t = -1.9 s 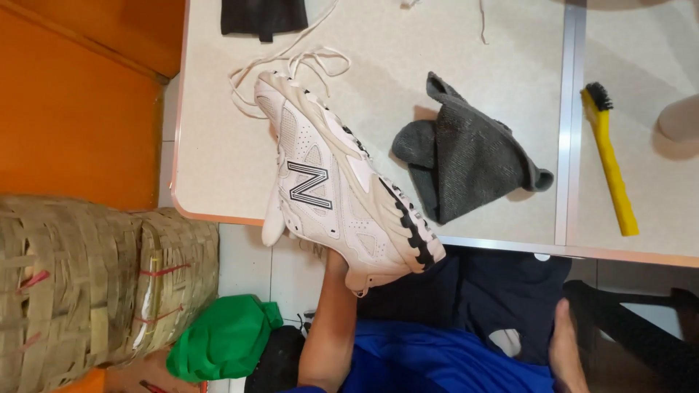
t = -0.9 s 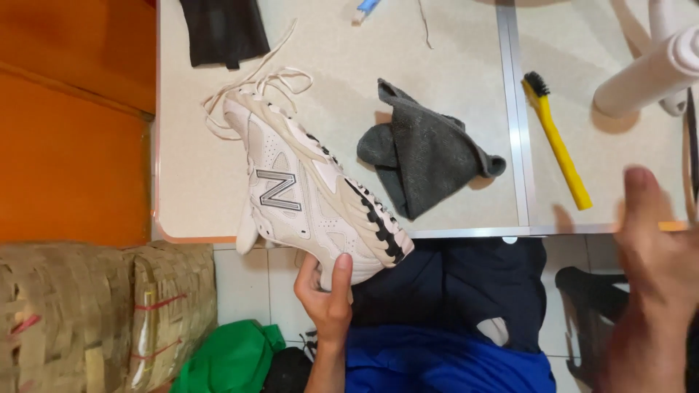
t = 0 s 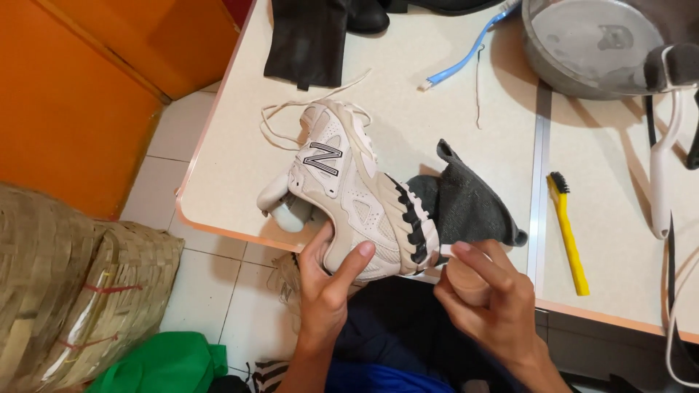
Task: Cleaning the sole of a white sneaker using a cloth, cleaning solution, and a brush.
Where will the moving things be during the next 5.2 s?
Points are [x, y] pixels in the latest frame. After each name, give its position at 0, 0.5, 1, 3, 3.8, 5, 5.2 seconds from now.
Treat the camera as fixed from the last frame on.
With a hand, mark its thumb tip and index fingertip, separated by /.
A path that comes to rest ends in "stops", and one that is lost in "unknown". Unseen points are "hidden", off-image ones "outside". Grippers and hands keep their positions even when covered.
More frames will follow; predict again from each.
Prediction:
white New Balance sneaker: [349, 194] [348, 192] [347, 194] [338, 172] [334, 200] [336, 195] [340, 195]
white pump bottle of cleaner: [467, 277] [465, 274] [464, 274] [636, 198] stops
yellow brush with black bristles: [568, 234] [568, 234] [568, 234] [568, 234] [466, 278] [502, 243] [470, 266]
left hand: [368, 243]/[361, 208] [368, 237]/[362, 201] [363, 232]/[354, 195] [336, 230]/[316, 195] [341, 253]/[326, 267] [347, 249]/[340, 236] [349, 247]/[340, 231]
right hand: [446, 276]/[470, 250] [446, 261]/[451, 255] [442, 261]/[448, 252] unknown

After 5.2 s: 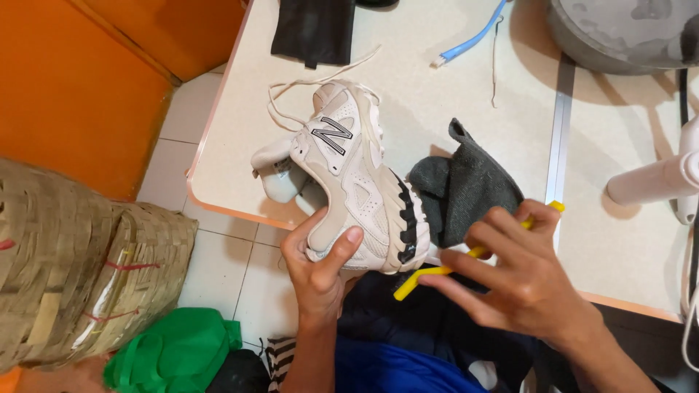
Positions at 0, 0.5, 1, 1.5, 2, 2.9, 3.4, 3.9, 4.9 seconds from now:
white New Balance sneaker: [346, 177] [350, 176] [351, 175] [352, 175] [349, 175] [349, 176] [364, 173] [377, 171] [372, 171]
yellow brush with black bristles: [478, 251] [483, 254] [481, 257] [509, 248] [558, 207] [490, 219] [523, 229] [566, 227] [575, 209]
left hand: [355, 229]/[346, 214] [363, 228]/[354, 210] [363, 227]/[341, 204] [368, 226]/[356, 207] [364, 230]/[345, 207] [364, 230]/[353, 210] [376, 210]/[370, 193] [402, 213]/[382, 174] [402, 209]/[382, 177]
right hand: [428, 265]/[460, 252] [431, 264]/[467, 253] [431, 260]/[469, 252] [434, 259]/[476, 252] [461, 243]/[492, 234] [438, 209]/[474, 235] [451, 225]/[483, 250] [481, 217]/[507, 246] [471, 217]/[503, 245]

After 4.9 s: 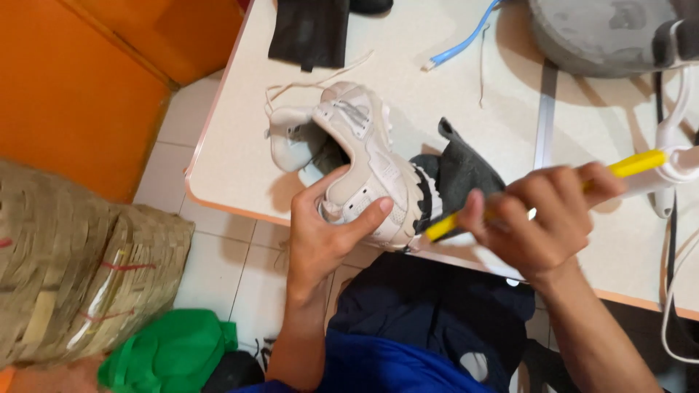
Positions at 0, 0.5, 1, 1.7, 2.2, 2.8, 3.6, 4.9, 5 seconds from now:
white New Balance sneaker: [360, 166] [359, 161] [347, 162] [362, 167] [359, 162] [357, 166] [358, 165] [413, 141] [414, 137]
yellow brush with black bristles: [544, 196] [521, 208] [495, 215] [530, 210] [506, 212] [549, 180] [504, 186] [581, 189] [569, 203]
left hand: [388, 201]/[370, 173] [389, 204]/[373, 174] [383, 201]/[358, 181] [404, 181]/[386, 180] [397, 179]/[379, 173] [390, 184]/[372, 182] [382, 188]/[365, 197] [444, 180]/[432, 138] [450, 164]/[442, 133]
right hand: [452, 207]/[482, 234] [455, 208]/[478, 231] [447, 199]/[475, 230] [471, 198]/[490, 231] [451, 210]/[474, 237] [487, 169]/[504, 206] [476, 172]/[496, 206] [531, 168]/[545, 213] [525, 174]/[544, 220]

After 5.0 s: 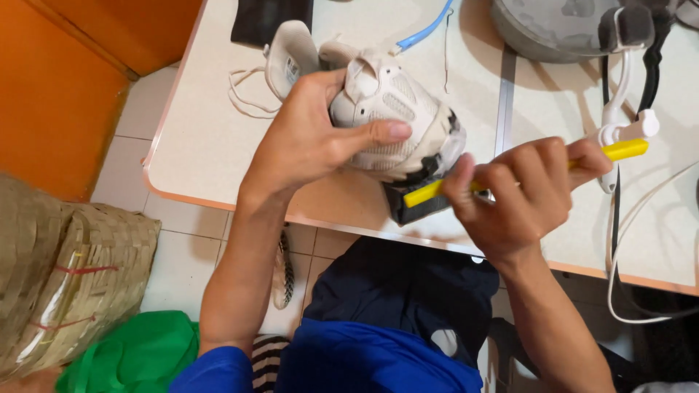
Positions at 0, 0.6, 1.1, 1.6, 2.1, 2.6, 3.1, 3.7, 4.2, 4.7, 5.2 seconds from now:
white New Balance sneaker: [377, 107] [377, 119] [362, 114] [365, 115] [351, 122] [336, 145] [321, 162] [316, 171] [317, 168] [316, 164] [323, 166]
yellow brush with black bristles: [524, 172] [529, 170] [537, 175] [557, 147] [522, 156] [472, 188] [469, 187] [457, 171] [477, 178] [499, 167] [458, 202]
left hand: [412, 132]/[404, 104] [419, 129]/[404, 112] [415, 112]/[379, 125] [407, 119]/[375, 137] [384, 131]/[365, 142] [352, 164]/[337, 168] [329, 209]/[312, 215] [323, 229]/[303, 230] [326, 226]/[302, 221] [324, 212]/[306, 225] [333, 201]/[315, 219]
right hand: [484, 146]/[503, 190] [505, 133]/[519, 175] [492, 151]/[503, 179] [499, 139]/[508, 175] [473, 147]/[488, 181] [452, 154]/[471, 195] [437, 158]/[463, 198] [431, 144]/[455, 181] [433, 163]/[456, 200] [437, 171]/[451, 202] [427, 180]/[452, 216]

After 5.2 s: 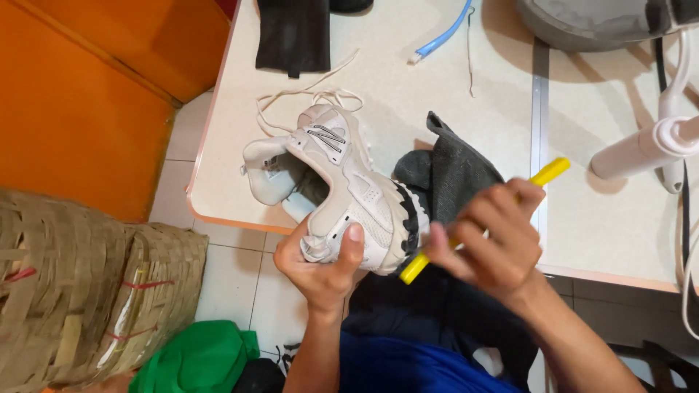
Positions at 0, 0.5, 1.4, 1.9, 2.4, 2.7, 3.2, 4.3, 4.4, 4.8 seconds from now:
white New Balance sneaker: [343, 190] [339, 187] [333, 187] [327, 187] [346, 186] [352, 184] [361, 189] [339, 185] [348, 186] [355, 183]
yellow brush with black bristles: [485, 221] [503, 218] [478, 216] [535, 205] [545, 191] [562, 182] [522, 236] [545, 197] [487, 232] [565, 182]
left hand: [355, 225]/[339, 242] [350, 221]/[337, 237] [344, 226]/[331, 249] [341, 223]/[331, 239] [360, 216]/[349, 217] [368, 212]/[359, 214] [379, 215]/[368, 218] [367, 204]/[357, 214] [374, 203]/[362, 215] [373, 196]/[365, 220]
right hand: [450, 199]/[480, 235] [460, 187]/[483, 228] [450, 182]/[478, 223] [474, 181]/[494, 222] [476, 187]/[497, 223] [480, 190]/[503, 220] [468, 210]/[497, 239] [474, 188]/[499, 226] [451, 203]/[482, 239] [479, 190]/[499, 226]

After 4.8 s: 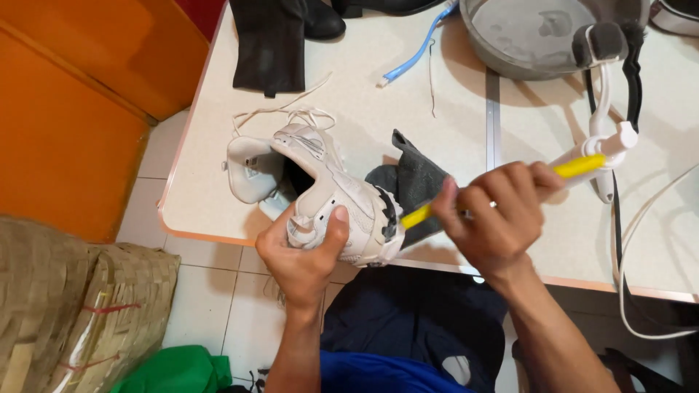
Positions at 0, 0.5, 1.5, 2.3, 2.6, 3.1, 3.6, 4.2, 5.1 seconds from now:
white New Balance sneaker: [322, 196] [309, 203] [306, 202] [303, 207] [302, 206] [318, 205] [349, 194] [340, 174] [312, 181]
yellow brush with black bristles: [502, 192] [441, 234] [477, 188] [483, 188] [469, 179] [490, 202] [494, 236] [566, 171] [504, 191]
left hand: [339, 208]/[333, 230] [324, 218]/[316, 221] [311, 225]/[304, 238] [307, 230]/[295, 254] [307, 228]/[293, 254] [332, 205]/[327, 205] [375, 183]/[364, 188] [380, 184]/[362, 170] [349, 175]/[327, 190]
right hand: [432, 200]/[452, 233] [415, 207]/[439, 243] [419, 179]/[450, 220] [429, 173]/[453, 218] [418, 168]/[443, 211] [445, 190]/[465, 232] [456, 199]/[479, 239] [434, 209]/[492, 197] [398, 232]/[443, 215]

